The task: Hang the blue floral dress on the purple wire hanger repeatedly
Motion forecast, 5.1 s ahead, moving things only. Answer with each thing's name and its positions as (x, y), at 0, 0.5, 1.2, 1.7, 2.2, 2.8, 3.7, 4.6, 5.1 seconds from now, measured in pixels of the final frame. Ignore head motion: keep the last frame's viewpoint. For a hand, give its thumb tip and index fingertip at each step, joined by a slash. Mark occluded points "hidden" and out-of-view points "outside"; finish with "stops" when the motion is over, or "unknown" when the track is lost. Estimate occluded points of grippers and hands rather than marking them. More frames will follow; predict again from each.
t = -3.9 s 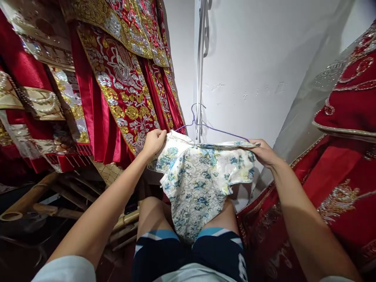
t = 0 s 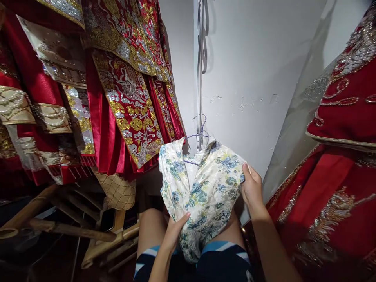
blue floral dress: (201, 192) (196, 185) (195, 188) (195, 180) (197, 184) (200, 184) (207, 183) (206, 220) (200, 195)
left hand: (189, 211)/(184, 200) (202, 218)/(200, 209) (194, 217)/(187, 208) (198, 200)/(198, 201) (201, 209)/(198, 215) (196, 155)/(198, 147) unknown
right hand: (244, 163)/(238, 161) (197, 202)/(202, 211) (206, 193)/(210, 204) (197, 199)/(197, 210) (201, 150)/(202, 155) (204, 150)/(202, 156) (206, 188)/(207, 196) (208, 192)/(206, 188) (214, 154)/(209, 152)

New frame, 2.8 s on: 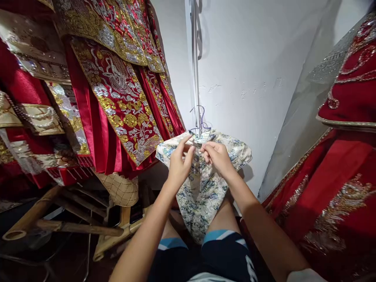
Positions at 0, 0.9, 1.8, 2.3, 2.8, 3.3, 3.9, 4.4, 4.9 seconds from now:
blue floral dress: (201, 180) (208, 179) (208, 217) (202, 191) (197, 196) (202, 198) (192, 190) (194, 194) (193, 194)
purple wire hanger: (201, 132) (201, 132) (201, 132) (201, 132) (201, 132) (201, 132) (201, 132) (208, 142) (206, 142)
right hand: (203, 145)/(202, 152) (208, 183)/(209, 192) (210, 188)/(207, 184) (214, 148)/(210, 146) (207, 150)/(204, 148) (222, 156)/(220, 160) (219, 156)/(220, 161) (219, 160)/(221, 164) (221, 163)/(216, 154)

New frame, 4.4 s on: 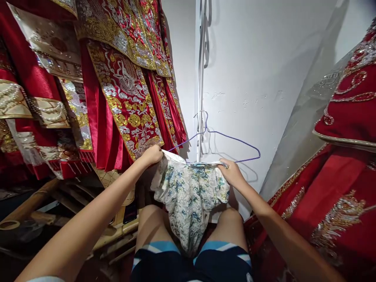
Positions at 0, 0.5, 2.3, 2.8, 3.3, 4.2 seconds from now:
blue floral dress: (190, 197) (189, 197) (156, 207) (186, 178) (186, 185) (196, 180)
purple wire hanger: (209, 146) (206, 147) hidden hidden (195, 145) (195, 145)
left hand: (160, 153)/(163, 155) (177, 143)/(185, 142) unknown
right hand: (218, 165)/(220, 170) (219, 168)/(215, 160) (227, 198)/(205, 170) (209, 196)/(201, 191) (203, 193)/(205, 196) (195, 201)/(194, 208)

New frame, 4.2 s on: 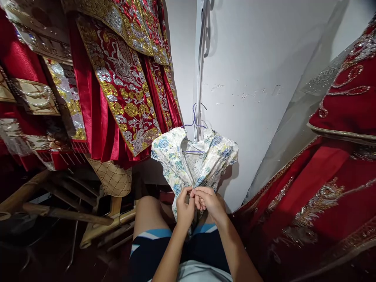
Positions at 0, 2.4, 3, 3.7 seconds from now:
blue floral dress: (194, 171) (201, 208) (195, 194) (191, 182)
left hand: (194, 193)/(196, 194) (211, 187)/(214, 183) (171, 193)/(166, 195) (158, 144)/(162, 148)
right hand: (193, 190)/(191, 197) (213, 172)/(195, 179) (212, 159)/(208, 156) (219, 159)/(218, 159)

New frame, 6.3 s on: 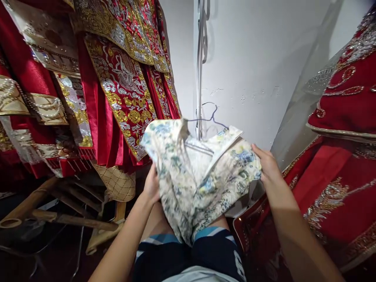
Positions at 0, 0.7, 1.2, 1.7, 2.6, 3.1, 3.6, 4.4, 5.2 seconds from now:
blue floral dress: (197, 180) (195, 183) (192, 180) (195, 178) (199, 176) (196, 175) (201, 178) (207, 209) (186, 193)
purple wire hanger: (206, 133) (198, 136) stops
left hand: (161, 160)/(176, 160) (188, 200)/(183, 185) (190, 201)/(185, 189) (187, 197)/(182, 191) (193, 162)/(193, 153) (165, 130)/(168, 131) (171, 177)/(173, 176) (212, 191)/(218, 187) (155, 175)/(155, 176)
right hand: (249, 144)/(248, 150) (250, 177)/(251, 176) (197, 190)/(202, 204) (195, 193)/(196, 205) (202, 142)/(202, 151) (202, 160)/(202, 168) (207, 179)/(207, 188) (203, 184)/(199, 180) (207, 157)/(205, 158)

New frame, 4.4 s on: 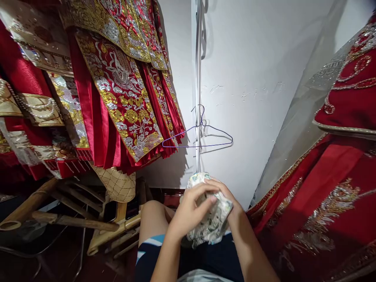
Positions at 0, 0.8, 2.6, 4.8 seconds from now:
blue floral dress: (207, 211) (186, 193) (205, 177) (186, 180)
left hand: (212, 193)/(218, 189) (154, 176)/(154, 177) (183, 134)/(185, 137) (181, 191)/(180, 190)
right hand: (203, 185)/(199, 181) (207, 156)/(205, 158) unknown

